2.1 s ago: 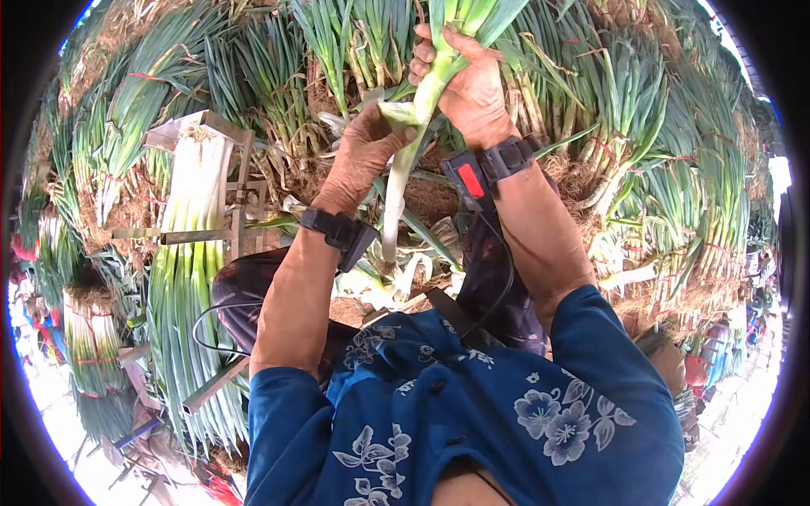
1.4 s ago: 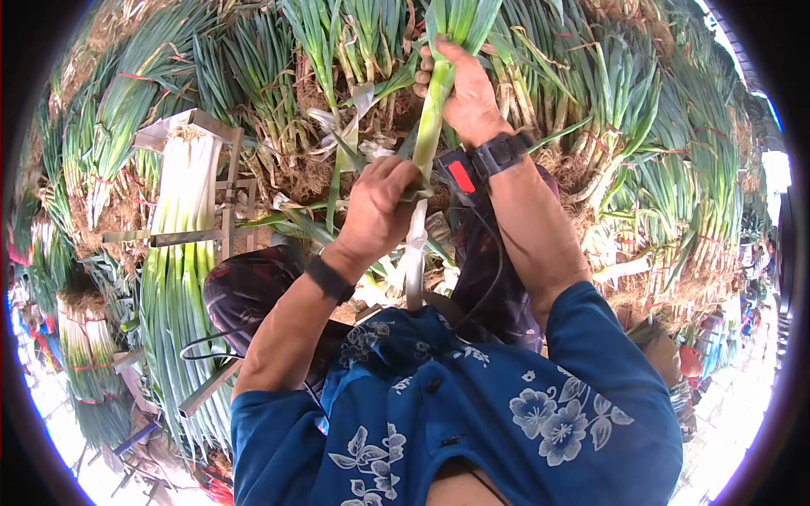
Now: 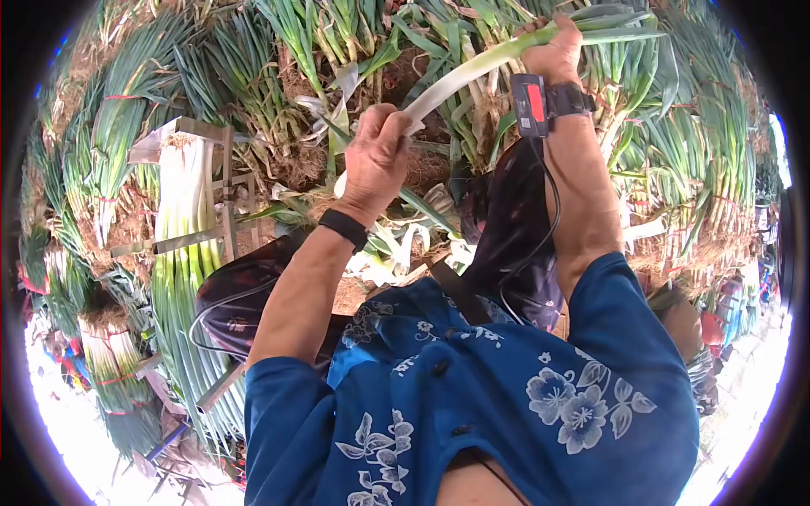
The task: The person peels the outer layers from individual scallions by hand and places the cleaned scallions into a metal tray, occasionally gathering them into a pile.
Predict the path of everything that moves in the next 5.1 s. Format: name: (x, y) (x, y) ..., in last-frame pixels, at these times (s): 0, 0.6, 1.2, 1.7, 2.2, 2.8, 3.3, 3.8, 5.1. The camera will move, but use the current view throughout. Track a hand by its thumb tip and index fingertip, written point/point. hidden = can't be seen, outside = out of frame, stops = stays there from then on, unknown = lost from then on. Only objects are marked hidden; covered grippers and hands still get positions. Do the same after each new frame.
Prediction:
thick scallion: (481, 65) (468, 78) (470, 77) (448, 46) (448, 38) (429, 76) (426, 63) (433, 69) (451, 65)
pale scallion skin: (410, 126) (376, 156) (192, 278) hidden hidden hidden hidden hidden hidden
left hand: (407, 139)/(410, 121) (376, 141)/(367, 138) (173, 257)/(171, 231) (370, 129)/(366, 101) (376, 145)/(371, 123) (394, 161)/(380, 158) (383, 133)/(371, 122) (397, 141)/(386, 136) (378, 165)/(372, 154)
right hand: (558, 13)/(547, 20) (542, 19)/(532, 24) (555, 20)/(547, 28) outside outside outside outside outside outside

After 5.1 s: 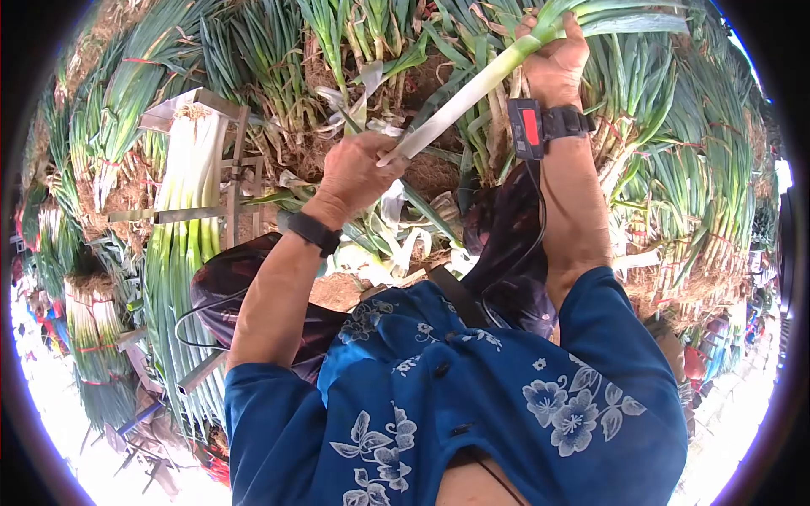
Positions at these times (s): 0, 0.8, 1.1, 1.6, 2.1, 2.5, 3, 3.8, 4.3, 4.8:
thick scallion: (487, 78) (488, 85) (495, 87) (504, 105) (521, 102) (464, 46) (437, 70) (457, 71) (501, 58) (485, 61)
thin white scallion peel: hidden hidden hidden hidden hidden hidden hidden (416, 97) (312, 132) hidden
left hand: (403, 163)/(397, 152) (400, 151)/(402, 150) (405, 153)/(414, 159) (410, 186)/(416, 193) (323, 196)/(320, 190) (433, 80)/(422, 59) (424, 74)/(429, 63) (386, 95)/(392, 97) (282, 156)/(288, 156) (442, 104)/(440, 71)
right hand: (572, 16)/(545, 9) (593, 12)/(563, 10) (607, 18)/(571, 3) (617, 24)/outside (639, 33)/(615, 10) outside (479, 5)/outside (525, 0)/outside (597, 16)/(580, 4) (571, 15)/(551, 6)

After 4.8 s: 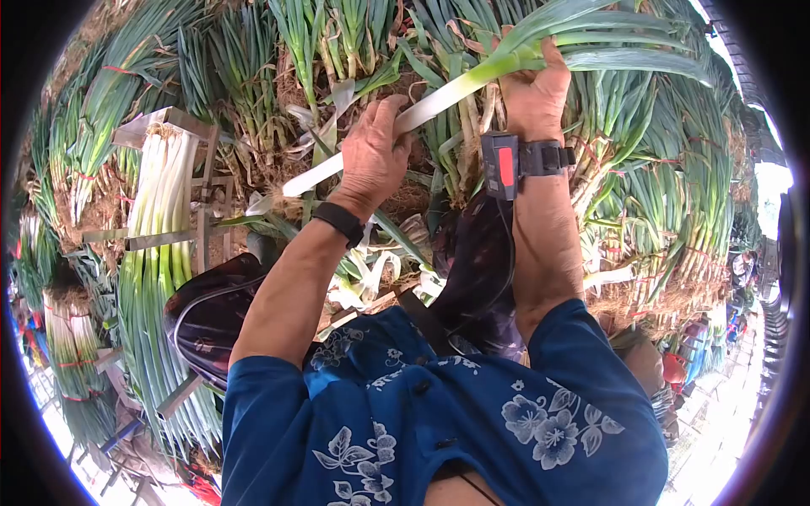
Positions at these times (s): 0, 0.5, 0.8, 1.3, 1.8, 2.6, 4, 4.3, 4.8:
thick scallion: (456, 90) (466, 89) (465, 93) (452, 86) (453, 63) (355, 146) (90, 271) (107, 249) (124, 239)
left hand: (409, 136)/(407, 101) (437, 137)/(434, 122) (436, 145)/(425, 138) (409, 237)/(410, 228) (414, 122)/(401, 93) (336, 252)/(330, 223) (97, 292)/(92, 286) (110, 273)/(108, 272) (125, 257)/(124, 258)
right hand: (552, 38)/(531, 28) (536, 19)/(508, 16) (522, 23)/(505, 19) (517, 25)/(504, 21) (513, 29)/(494, 23) (393, 65)/(373, 76) (99, 219)/(90, 221) (128, 215)/(122, 209) (127, 200)/(126, 197)

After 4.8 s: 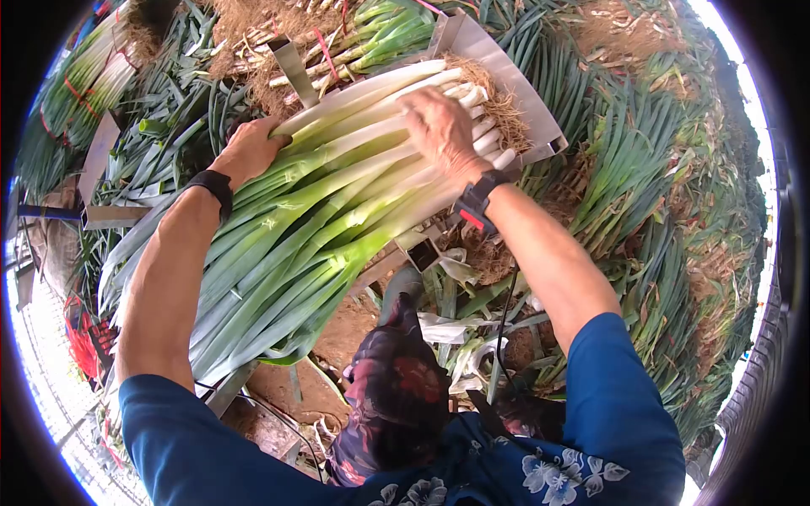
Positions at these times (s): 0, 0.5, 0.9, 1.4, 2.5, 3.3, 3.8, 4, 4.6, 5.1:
thick scallion: (310, 115) (316, 123) (333, 107) hidden hidden hidden hidden hidden hidden hidden
slender scallion: (584, 230) (584, 230) (584, 230) (584, 230) (594, 325) (616, 390) (621, 378) (609, 366) (592, 374) (580, 336)
green outer scallion leaf: hidden hidden hidden hidden hidden hidden hidden (659, 339) (645, 356) (555, 316)
left hand: (286, 138)/(279, 133) (292, 143)/(289, 128) (284, 147)/(291, 135) (271, 134)/(279, 136) (577, 343)/(561, 321) (669, 482)/(677, 446) (657, 383)/(651, 359) (646, 372)/(644, 349) (634, 383)/(637, 356) (628, 348)/(630, 314)
right hand: (405, 112)/(402, 103) (404, 96)/(406, 71) (429, 110)/(429, 90) (562, 310)/(556, 306) (588, 338)/(578, 323) (616, 411)/(602, 393) (619, 399)/(611, 379) (608, 379)/(598, 367) (602, 379)/(596, 362) (510, 370)/(509, 367)

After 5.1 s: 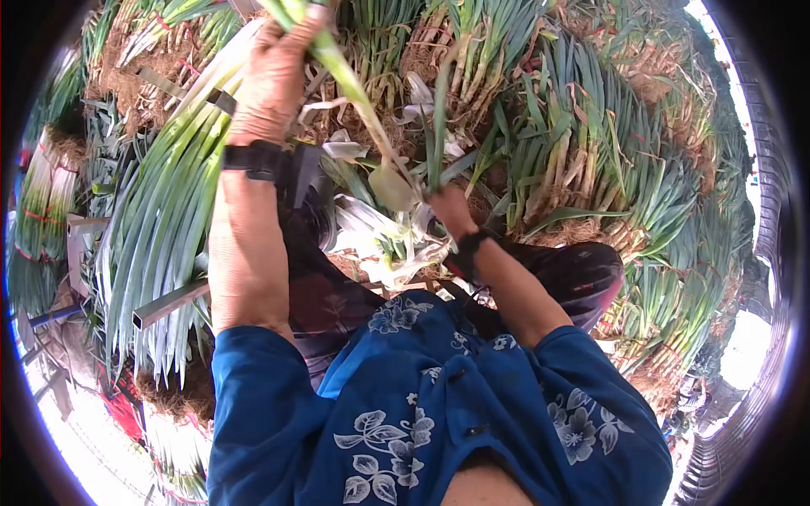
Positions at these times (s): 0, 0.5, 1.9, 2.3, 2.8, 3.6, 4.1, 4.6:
slender scallion: (332, 61) (426, 100) (527, 108) (546, 122) (589, 118) (555, 111) (538, 101) (546, 103)
green outer scallion leaf: hidden hidden hidden hidden hidden hidden (522, 42) (485, 42)
left hand: (319, 19)/(324, 11) (421, 85)/(432, 72) (511, 101)/(520, 113) (512, 135)/(515, 149) (476, 127)/(476, 113) (549, 115)/(547, 111) (526, 105)/(521, 101) (523, 105)/(526, 112)
right hand: (429, 198)/(432, 201) (459, 75)/(441, 79) (568, 78)/(557, 59) (603, 87)/(577, 66) (638, 94)/(623, 77) (588, 88)/(576, 74) (558, 94)/(552, 78) (578, 94)/(562, 76)

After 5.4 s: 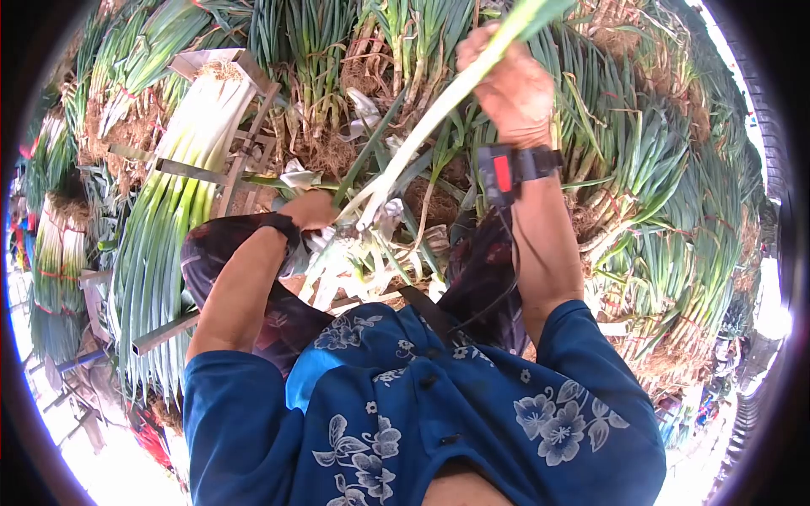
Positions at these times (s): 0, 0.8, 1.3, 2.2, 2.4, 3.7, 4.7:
slender scallion: (458, 89) (466, 77) (431, 82) (435, 94) stops
left hand: (335, 215)/(328, 218) (406, 114)/(394, 81) (414, 101)/(407, 100) (387, 111)/(377, 107) (391, 112)/(378, 94) (393, 103)/(385, 88) (382, 105)/(383, 107)
right hand: (521, 45)/(496, 31) (506, 51)/(494, 47) (449, 60)/(438, 55) (466, 63)/(457, 68) (468, 65)/(459, 72) (460, 53)/(444, 55) (458, 54)/(446, 55)

